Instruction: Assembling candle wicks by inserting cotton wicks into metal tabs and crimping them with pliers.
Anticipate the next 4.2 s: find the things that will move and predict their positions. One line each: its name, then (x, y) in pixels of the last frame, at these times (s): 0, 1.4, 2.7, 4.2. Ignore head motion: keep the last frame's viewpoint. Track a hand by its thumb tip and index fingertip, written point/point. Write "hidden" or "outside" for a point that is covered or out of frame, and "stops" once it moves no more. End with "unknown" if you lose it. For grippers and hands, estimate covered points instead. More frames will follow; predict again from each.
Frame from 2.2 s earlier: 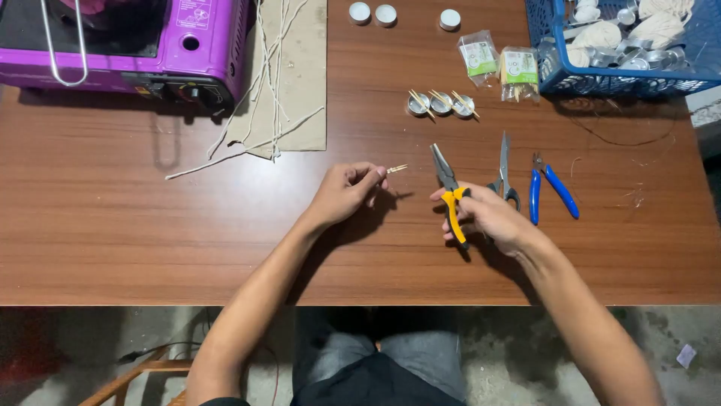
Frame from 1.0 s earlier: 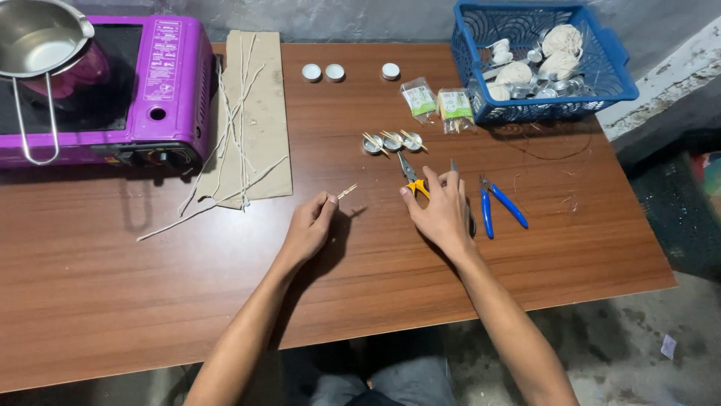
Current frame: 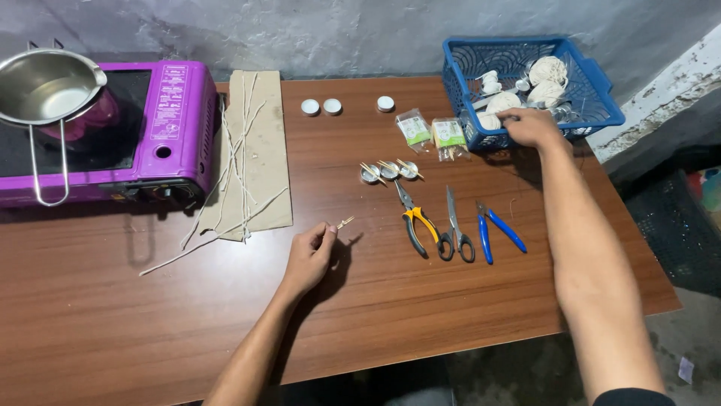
toothpick pair clamping a wick: (341, 223) (341, 222) (361, 205) (345, 178)
aluminium tealight cup: hidden (357, 209) (361, 208) (345, 178)
left hand: (332, 229)/(333, 249) (329, 226)/(330, 244) (331, 225)/(338, 237) (305, 216)/(313, 228)
right hand: (508, 121)/(498, 118) (361, 219)/(356, 204) (379, 213)/(376, 208) (346, 188)/(358, 170)

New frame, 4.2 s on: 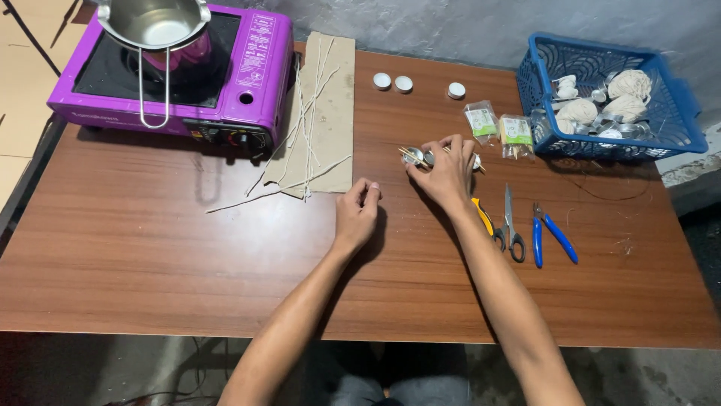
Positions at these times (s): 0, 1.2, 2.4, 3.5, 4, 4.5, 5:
yellow-handled needle-nose pliers: (478, 208) (466, 198) (505, 209) (507, 200) stops
black-handled scissors: (508, 224) (508, 224) (527, 222) (536, 227) (539, 225) (535, 224) (531, 228)
left hand: (374, 186)/(379, 199) (376, 189)/(380, 202) (373, 188)/(377, 200) (375, 188)/(379, 201) (375, 188)/(380, 201) (374, 188)/(378, 201) (343, 179)/(340, 167)
right hand: (410, 167)/(426, 152) (460, 216)/(465, 200) (495, 222)/(506, 205) (497, 211)/(508, 196) (496, 205)/(512, 190) (544, 249)/(555, 243) (531, 253)/(544, 257)

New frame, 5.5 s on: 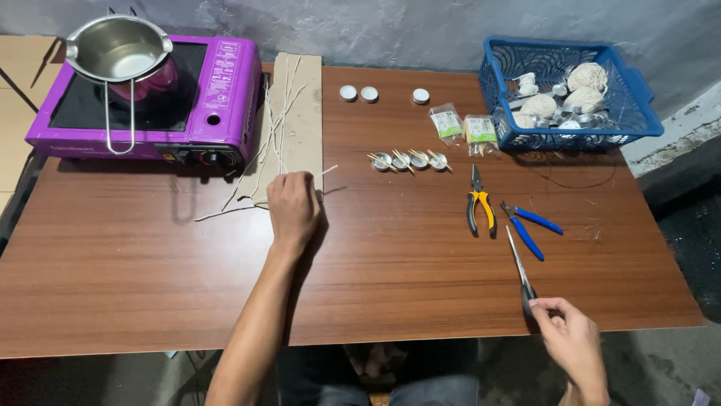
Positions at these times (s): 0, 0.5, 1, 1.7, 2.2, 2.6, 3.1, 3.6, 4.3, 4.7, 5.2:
black-handled scissors: (523, 276) (413, 254) (378, 221) (381, 219) (383, 220) (385, 224) (385, 225) (385, 224) (401, 213) (400, 214) (406, 211)
long white wick string: (267, 203) (304, 219) (306, 217) (309, 217) (309, 219) (312, 220) (311, 220) (310, 220) (304, 219) (297, 217) (296, 217)
left hand: (308, 185)/(310, 183) (350, 199)/(351, 198) (355, 200)/(354, 200) (357, 200)/(359, 199) (360, 203)/(361, 202) (364, 209)/(365, 209) (364, 209)/(365, 208) (365, 208)/(365, 207) (351, 200)/(356, 195) (343, 195)/(349, 190) (344, 196)/(348, 192)
right hand: (538, 307)/(532, 311) (412, 286)/(407, 287) (375, 241)/(384, 254) (380, 237)/(391, 250) (380, 240)/(391, 254) (384, 236)/(393, 259) (385, 236)/(393, 262) (387, 234)/(394, 261) (422, 210)/(399, 247) (422, 211)/(399, 249) (426, 208)/(403, 244)

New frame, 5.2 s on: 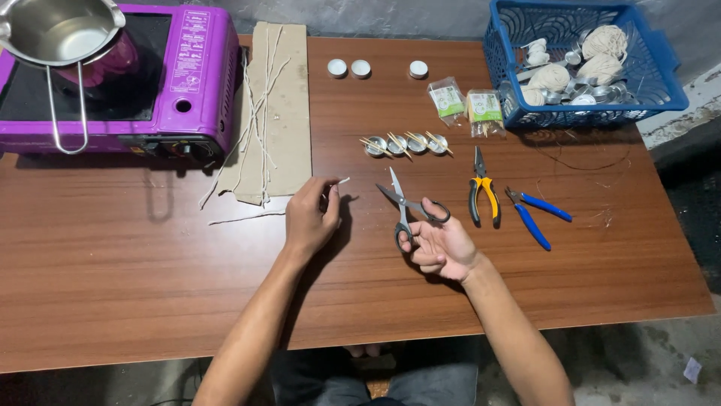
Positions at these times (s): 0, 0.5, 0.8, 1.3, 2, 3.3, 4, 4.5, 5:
black-handled scissors: (403, 203) (416, 200) (442, 209) (516, 204) (527, 190) (507, 183) (514, 181) stops
long white wick string: (282, 213) (239, 190) (248, 203) stops
left hand: (334, 188)/(339, 184) (303, 177)/(306, 171) (299, 179)/(302, 166) (309, 176)/(308, 167) (311, 177)/(311, 170) (302, 181)/(303, 168) stops
right hand: (425, 199)/(400, 239) (414, 215)/(417, 234) (439, 244)/(470, 230) (513, 221)/(529, 217) (520, 207)/(538, 201) (505, 199)/(518, 187) (507, 169)/(500, 161) (490, 151)/(483, 132) (488, 146)/(489, 144)

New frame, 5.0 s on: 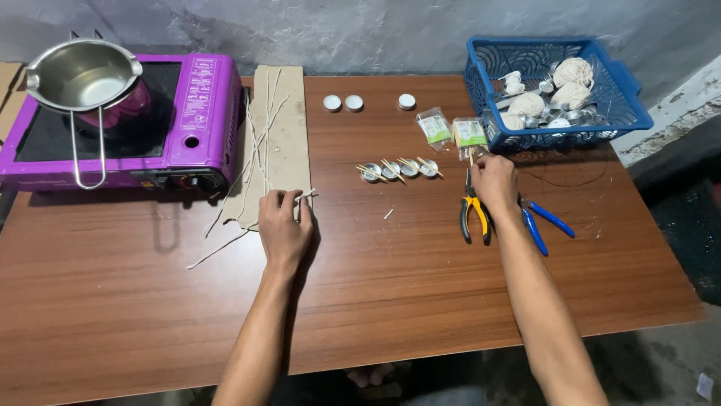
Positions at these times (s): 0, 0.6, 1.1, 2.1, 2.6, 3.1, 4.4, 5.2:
short white wick piece: (388, 214) (388, 214) (388, 214) (388, 214) (388, 214) (388, 214) (403, 212) (393, 219)
pair of wooden toothpicks: (471, 159) (472, 160) (451, 190) (383, 239) (383, 239) (381, 231) (375, 219) (377, 222)
left hand: (301, 201)/(300, 195) (299, 203)/(299, 195) (310, 203)/(311, 193) (373, 242)/(375, 238) (375, 243)/(377, 238) (371, 236)/(372, 234) (357, 226)/(359, 226) (361, 228)/(362, 228)
right hand: (475, 168)/(475, 166) (471, 167)/(478, 167) (457, 200)/(462, 200) (390, 243)/(400, 239) (389, 240)/(398, 238) (393, 232)/(390, 230) (408, 211)/(403, 209) (394, 219)/(390, 217)

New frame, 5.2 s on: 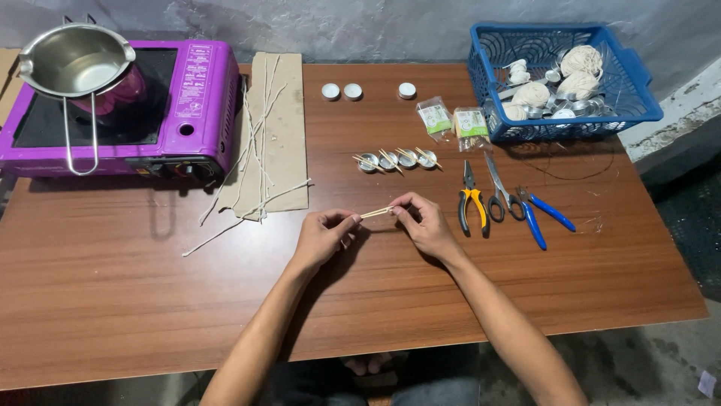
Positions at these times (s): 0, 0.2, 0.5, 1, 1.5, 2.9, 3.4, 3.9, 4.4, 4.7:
short white wick piece: (391, 210) (387, 211) (384, 213) (380, 214) (379, 218) (380, 225) stops
pair of wooden toothpicks: (374, 213) (376, 213) (378, 214) (378, 214) (372, 219) (372, 226) (373, 225) (382, 224) stops
left hand: (358, 219)/(360, 218) (358, 219)/(361, 219) (360, 220)/(362, 220) (360, 222)/(362, 222) (355, 222)/(359, 222) (359, 226)/(361, 227) (358, 227)/(361, 228) (376, 232)/(381, 220) (371, 235)/(373, 233) (371, 234)/(374, 234)
right hand: (391, 210)/(387, 208) (387, 213)/(383, 208) (387, 214)/(381, 208) (385, 217)/(379, 206) (384, 219)/(377, 212) (380, 228)/(378, 225) (381, 227)/(381, 227) stops

